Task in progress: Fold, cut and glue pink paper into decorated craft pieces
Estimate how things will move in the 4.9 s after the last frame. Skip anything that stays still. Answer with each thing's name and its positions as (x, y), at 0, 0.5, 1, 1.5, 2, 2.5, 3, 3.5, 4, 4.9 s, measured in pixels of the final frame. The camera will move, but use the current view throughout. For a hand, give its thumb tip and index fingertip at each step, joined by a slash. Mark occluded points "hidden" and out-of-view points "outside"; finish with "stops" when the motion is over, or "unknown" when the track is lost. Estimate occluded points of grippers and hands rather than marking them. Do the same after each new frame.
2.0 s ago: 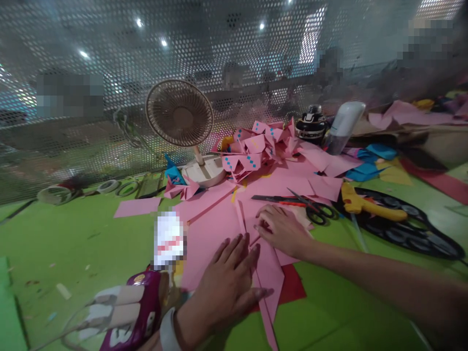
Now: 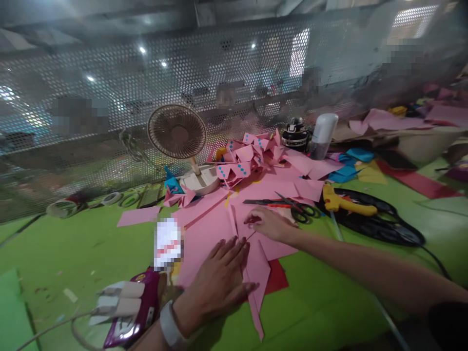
right hand: (250, 225)/(246, 223) (253, 230)/(248, 228) (254, 230)/(249, 229) (253, 231)/(250, 229) (253, 231)/(249, 229) (253, 227)/(255, 226) (252, 248)/(254, 239) (252, 247)/(252, 244) (256, 250)/(257, 255) (255, 258)/(254, 259)

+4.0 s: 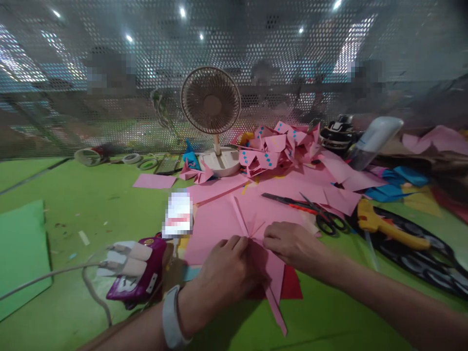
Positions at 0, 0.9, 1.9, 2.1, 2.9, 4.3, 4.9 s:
left hand: (268, 281)/(251, 267) (265, 271)/(250, 263) (268, 274)/(261, 246) (268, 274)/(263, 244) (268, 273)/(264, 238) (268, 273)/(273, 251) (268, 272)/(268, 263)
right hand: (269, 245)/(269, 251) (267, 254)/(264, 255) (274, 248)/(273, 252) (275, 246)/(270, 248) (274, 246)/(265, 243) (274, 238)/(273, 240) (274, 241)/(274, 239)

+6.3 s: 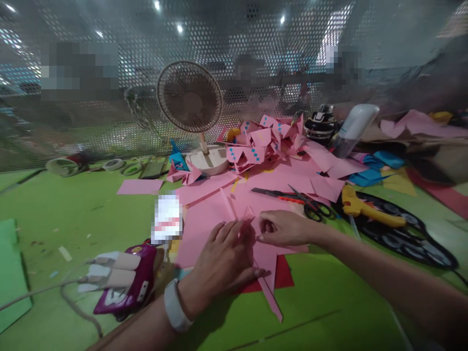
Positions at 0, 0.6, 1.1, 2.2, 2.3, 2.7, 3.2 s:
folded pink paper piece: (256, 250) (255, 252) (254, 249) (253, 254) (252, 255) (233, 214) (231, 214)
left hand: (270, 280)/(255, 239) (266, 281)/(251, 238) (265, 285)/(249, 241) (255, 266)/(249, 229) (243, 250)/(241, 221) (221, 222)/(220, 203) (233, 230)/(232, 228)
right hand: (261, 237)/(263, 233) (254, 236)/(259, 229) (259, 238)/(261, 227) (259, 235)/(269, 230) (256, 230)/(259, 222) (248, 214)/(256, 215) (256, 199)/(261, 204)

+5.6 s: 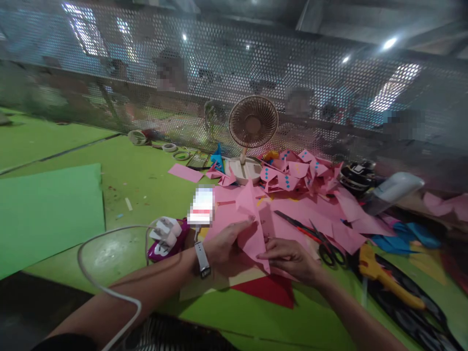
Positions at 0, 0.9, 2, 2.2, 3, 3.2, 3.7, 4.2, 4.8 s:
left hand: (256, 220)/(262, 229) (257, 225)/(261, 234) (261, 233)/(266, 232) (261, 233)/(264, 238) (263, 235)/(264, 240) stops
right hand: (268, 265)/(258, 258) (266, 263)/(258, 255) (267, 241)/(269, 252) (265, 242)/(269, 254) (265, 243)/(267, 255) stops

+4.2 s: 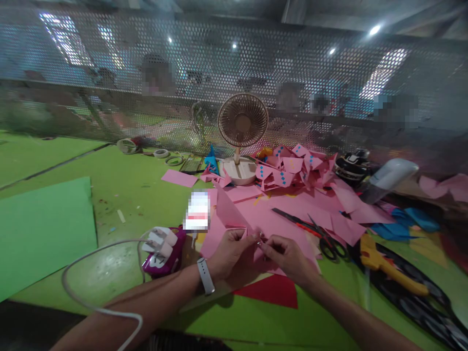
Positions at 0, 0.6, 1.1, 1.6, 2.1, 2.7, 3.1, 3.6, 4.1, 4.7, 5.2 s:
folded pink paper piece: (244, 227) (243, 227) (241, 225) (244, 227) (242, 230) (244, 226) (245, 226) (251, 227) (254, 221) (271, 223) (270, 222)
left hand: (260, 235)/(259, 245) (260, 235)/(259, 244) (259, 230)/(257, 240) (259, 233)/(261, 234) (261, 233)/(263, 230) (262, 235)/(262, 237) (265, 242)/(265, 246) (267, 251)/(266, 258) (266, 253)/(264, 259) (264, 238)/(267, 235) (259, 234)/(256, 240)
right hand: (261, 246)/(263, 256) (261, 246)/(263, 256) (264, 241)/(264, 250) (262, 242)/(269, 255) (261, 250)/(260, 261) (266, 246)/(269, 256) (264, 256)/(273, 266) (268, 246)/(276, 256) (269, 244)/(276, 254) (272, 234)/(273, 243) (292, 216)/(293, 227)

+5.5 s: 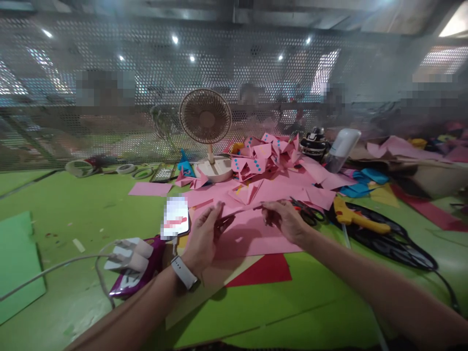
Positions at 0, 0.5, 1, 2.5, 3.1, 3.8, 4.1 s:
folded pink paper piece: (238, 202) (235, 206) (242, 231) (240, 220) (234, 211) stops
left hand: (221, 207)/(221, 210) (234, 212)/(242, 212) (234, 216)/(239, 226) (235, 215)/(237, 225) (238, 216)/(240, 226) (241, 222)/(249, 220) (240, 223)/(250, 219)
right hand: (262, 204)/(264, 216) (254, 216)/(244, 227) (251, 240)/(258, 247) (256, 244)/(238, 247) (249, 242)/(244, 240) (250, 229)/(248, 226) (251, 227)/(249, 225)

